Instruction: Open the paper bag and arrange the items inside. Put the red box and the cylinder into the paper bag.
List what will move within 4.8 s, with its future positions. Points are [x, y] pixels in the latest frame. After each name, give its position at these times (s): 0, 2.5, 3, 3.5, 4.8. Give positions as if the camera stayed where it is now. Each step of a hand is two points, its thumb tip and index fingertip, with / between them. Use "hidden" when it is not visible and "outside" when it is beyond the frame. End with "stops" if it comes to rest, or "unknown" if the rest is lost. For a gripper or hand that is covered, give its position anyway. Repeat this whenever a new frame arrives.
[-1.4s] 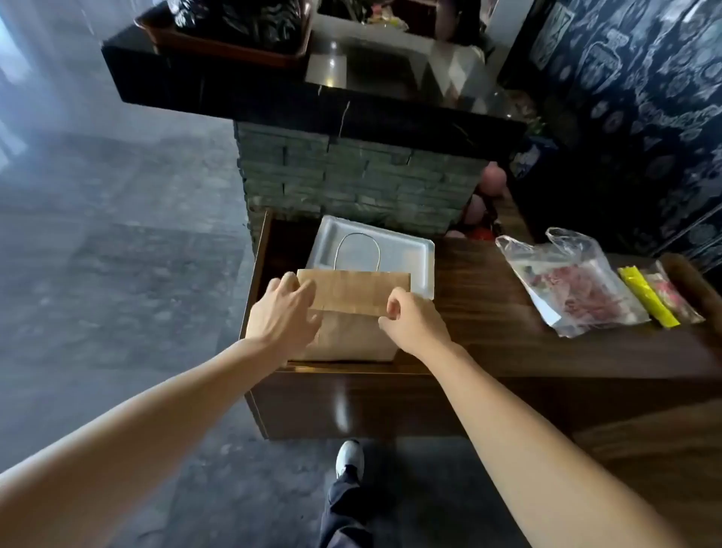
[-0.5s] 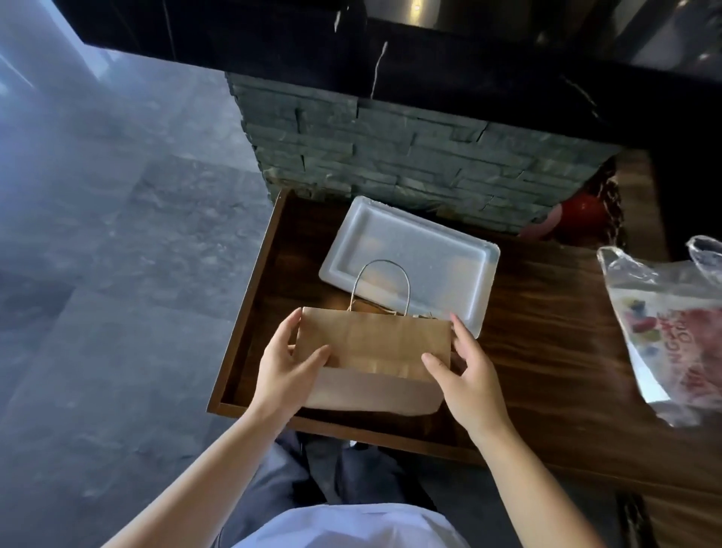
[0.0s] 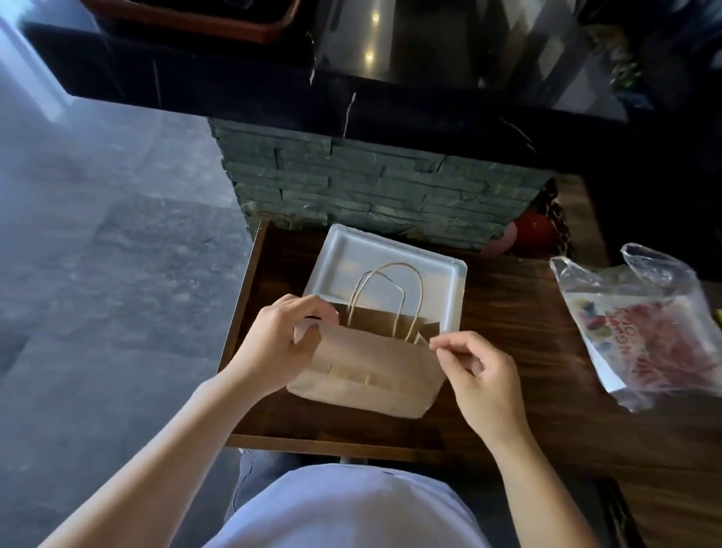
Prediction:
brown paper bag: [368, 362] [371, 382] [379, 367] [390, 357] [409, 378]
red box: hidden [387, 392] [407, 398] [382, 370] [401, 390]
left hand: [320, 324]/[340, 322] [397, 450]/[359, 462] [371, 401]/[376, 353] [400, 367]/[396, 360] unknown
right hand: [440, 352]/[430, 342] [403, 345]/[391, 312] [400, 359]/[383, 350] [392, 370]/[392, 349] [417, 398]/[406, 369]

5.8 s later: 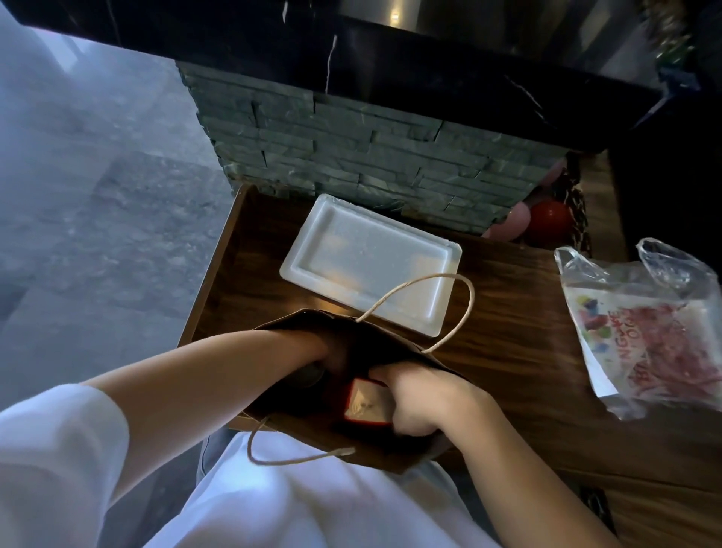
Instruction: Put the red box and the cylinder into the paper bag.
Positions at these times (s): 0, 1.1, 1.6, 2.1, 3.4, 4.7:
brown paper bag: [355, 386] [368, 355] [365, 345] [361, 352] [352, 350] [361, 350]
red box: [369, 402] [367, 387] [375, 382] [368, 387] [360, 384] [374, 372]
brown cardboard cylinder: [307, 374] hidden hidden [334, 350] [347, 326] [326, 343]
left hand: [338, 374]/[340, 362] [365, 335]/[374, 342] [350, 359]/[352, 343] [337, 346]/[331, 339] [336, 325]/[335, 317] [254, 273]/[274, 266]
right hand: [394, 418]/[362, 377] [398, 371]/[389, 367] [409, 362]/[393, 351] [392, 370]/[381, 363] [361, 352]/[356, 321] [461, 457]/[464, 406]

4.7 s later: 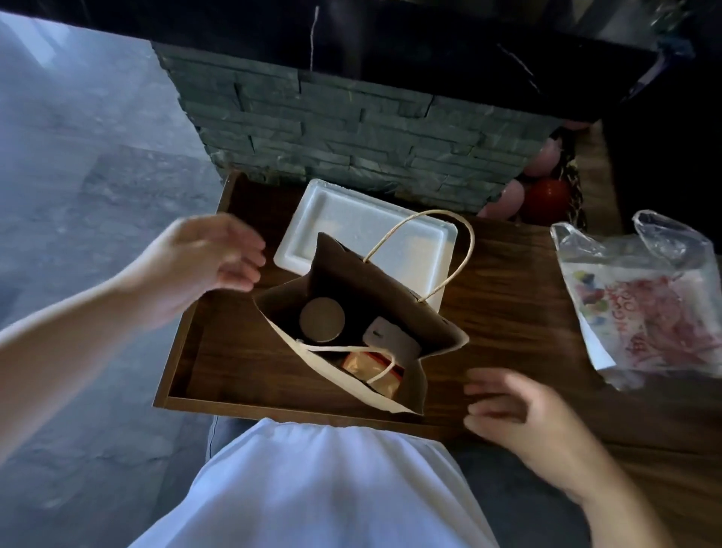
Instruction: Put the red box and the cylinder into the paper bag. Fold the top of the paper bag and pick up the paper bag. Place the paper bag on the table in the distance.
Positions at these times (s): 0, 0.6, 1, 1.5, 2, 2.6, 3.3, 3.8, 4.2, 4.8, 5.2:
brown paper bag: [359, 333] [359, 344] [355, 348] [359, 334] [356, 346] [352, 354] [354, 353] [198, 424] outside hidden hidden
left hand: [245, 260]/[266, 252] [289, 391]/[295, 353] [296, 372]/[309, 339] [296, 322]/[296, 332] [343, 373]/[344, 352] [299, 371]/[306, 354] [307, 344]/[311, 364] [101, 425]/[108, 474] unknown
right hand: [463, 433]/[463, 383] [396, 390]/[405, 348] [399, 376]/[399, 353] [411, 326]/[410, 318] [363, 347]/[371, 339] [405, 368]/[408, 355] [387, 346]/[387, 351] [237, 423]/[249, 392] outside unknown

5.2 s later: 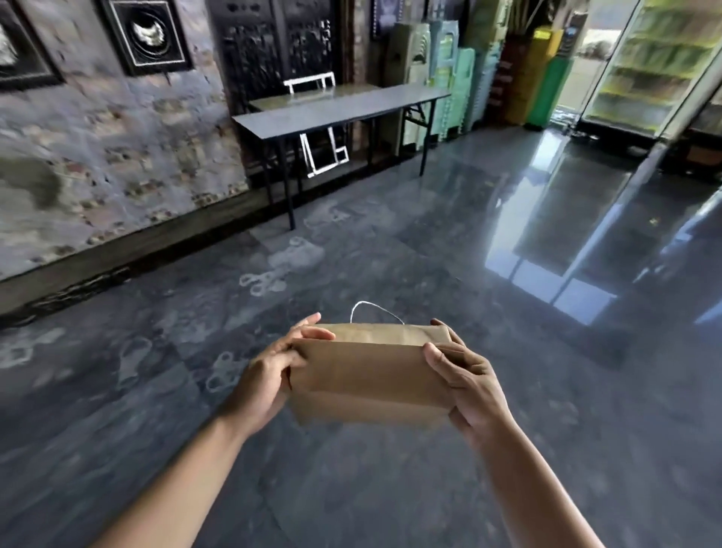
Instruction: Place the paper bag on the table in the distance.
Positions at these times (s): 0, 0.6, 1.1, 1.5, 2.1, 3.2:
brown paper bag: [370, 374] [319, 177] [345, 127] [346, 102] [328, 80] [299, 102]
left hand: [306, 368]/[334, 337] [286, 185]/[300, 168] [321, 126]/[330, 119] [328, 100]/[330, 95] [311, 80]/[314, 75] [292, 103]/[291, 101]
right hand: [425, 351]/[419, 361] [342, 157]/[342, 170] [362, 110]/[362, 126] [359, 86]/[359, 99] [339, 65]/[340, 77] [308, 101]/[306, 100]

